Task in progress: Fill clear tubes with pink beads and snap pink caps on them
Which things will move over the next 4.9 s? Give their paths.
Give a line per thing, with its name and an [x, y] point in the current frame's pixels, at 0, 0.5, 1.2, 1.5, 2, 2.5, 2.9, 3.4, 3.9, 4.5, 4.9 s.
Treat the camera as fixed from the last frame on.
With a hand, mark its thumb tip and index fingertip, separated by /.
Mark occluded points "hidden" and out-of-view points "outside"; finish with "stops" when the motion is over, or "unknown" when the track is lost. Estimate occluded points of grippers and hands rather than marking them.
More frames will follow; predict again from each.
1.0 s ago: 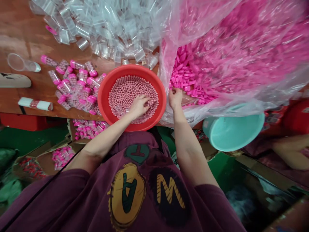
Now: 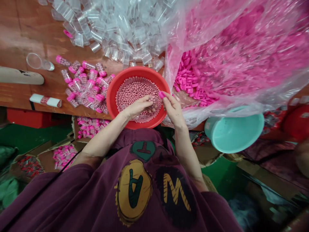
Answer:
clear tube with pink beads: [152, 100] [148, 102] [146, 108] [144, 105] [142, 104] [141, 105] [142, 106] [144, 107] [148, 102] [148, 99] [149, 99]
pink cap: [166, 97] [155, 99] [153, 101] [148, 102] [147, 101] [146, 103] [148, 105] [148, 105] [152, 100] [154, 96] [154, 95]
pink cap top piece: hidden [162, 103] hidden hidden hidden hidden [158, 101] [153, 105] [156, 99] [156, 95] [157, 95]
left hand: [154, 102]/[155, 101] [151, 104]/[150, 106] [147, 102]/[149, 107] [148, 106]/[147, 107] [148, 105]/[147, 107] [148, 105]/[146, 109] [148, 108]/[148, 109] [150, 110]/[151, 109] [154, 105]/[152, 106] [157, 101]/[153, 101] [160, 99]/[154, 99]

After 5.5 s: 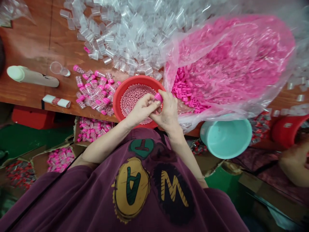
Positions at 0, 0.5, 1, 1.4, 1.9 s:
clear tube with pink beads: [153, 101] [153, 102] [152, 102] [154, 103] [144, 112]
pink cap: [157, 97] [158, 99] [157, 99] [158, 100] [145, 109]
pink cap top piece: [159, 97] [160, 99] [159, 100] [159, 99] [146, 108]
left hand: [163, 100]/[157, 103] [162, 104]/[160, 104] [161, 102]/[159, 103] [159, 103]/[158, 105] [148, 108]/[148, 109]
right hand: [149, 109]/[154, 90] [160, 102]/[157, 94] [157, 107]/[156, 93] [153, 107]/[155, 96] [142, 118]/[144, 107]

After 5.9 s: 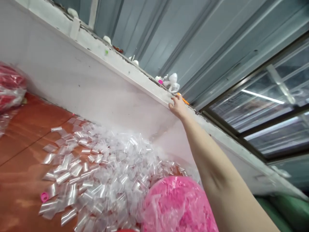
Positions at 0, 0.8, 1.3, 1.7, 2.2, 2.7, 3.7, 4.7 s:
small white plastic bag: [172, 83] [185, 84] [169, 152] [167, 209] outside outside outside outside
right hand: [170, 104]/[169, 98] [198, 77]/[197, 74] [197, 151]/[187, 147] outside/[199, 225] outside outside outside outside

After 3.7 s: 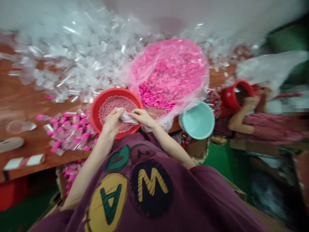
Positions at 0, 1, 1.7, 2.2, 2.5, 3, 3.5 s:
small white plastic bag: [128, 117] [129, 106] [117, 111] [115, 119] [115, 119] [117, 119] [119, 117]
left hand: [126, 108]/[123, 111] [122, 103]/[120, 113] [113, 109]/[113, 112] [105, 109]/[110, 115] [99, 109]/[105, 116] [102, 110]/[106, 119] [98, 103]/[107, 112]
right hand: [127, 114]/[129, 116] [127, 115]/[121, 114] [129, 119]/[128, 118] [124, 119]/[123, 119] [125, 120]/[125, 118] stops

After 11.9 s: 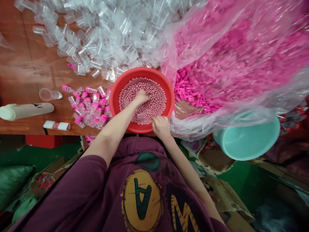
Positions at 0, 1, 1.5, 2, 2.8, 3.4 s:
clear tube with pink beads: [147, 98] [152, 108] [143, 116] [147, 110] [158, 108] [158, 111]
left hand: [149, 99]/[149, 99] [151, 112]/[154, 107] [144, 119]/[145, 115] [150, 111]/[148, 108] [165, 111]/[166, 106] [168, 113]/[167, 109]
right hand: [153, 120]/[149, 117] [156, 106]/[154, 105] [147, 118]/[143, 118] [173, 106]/[173, 106] [169, 106]/[166, 103] [170, 112]/[166, 108]

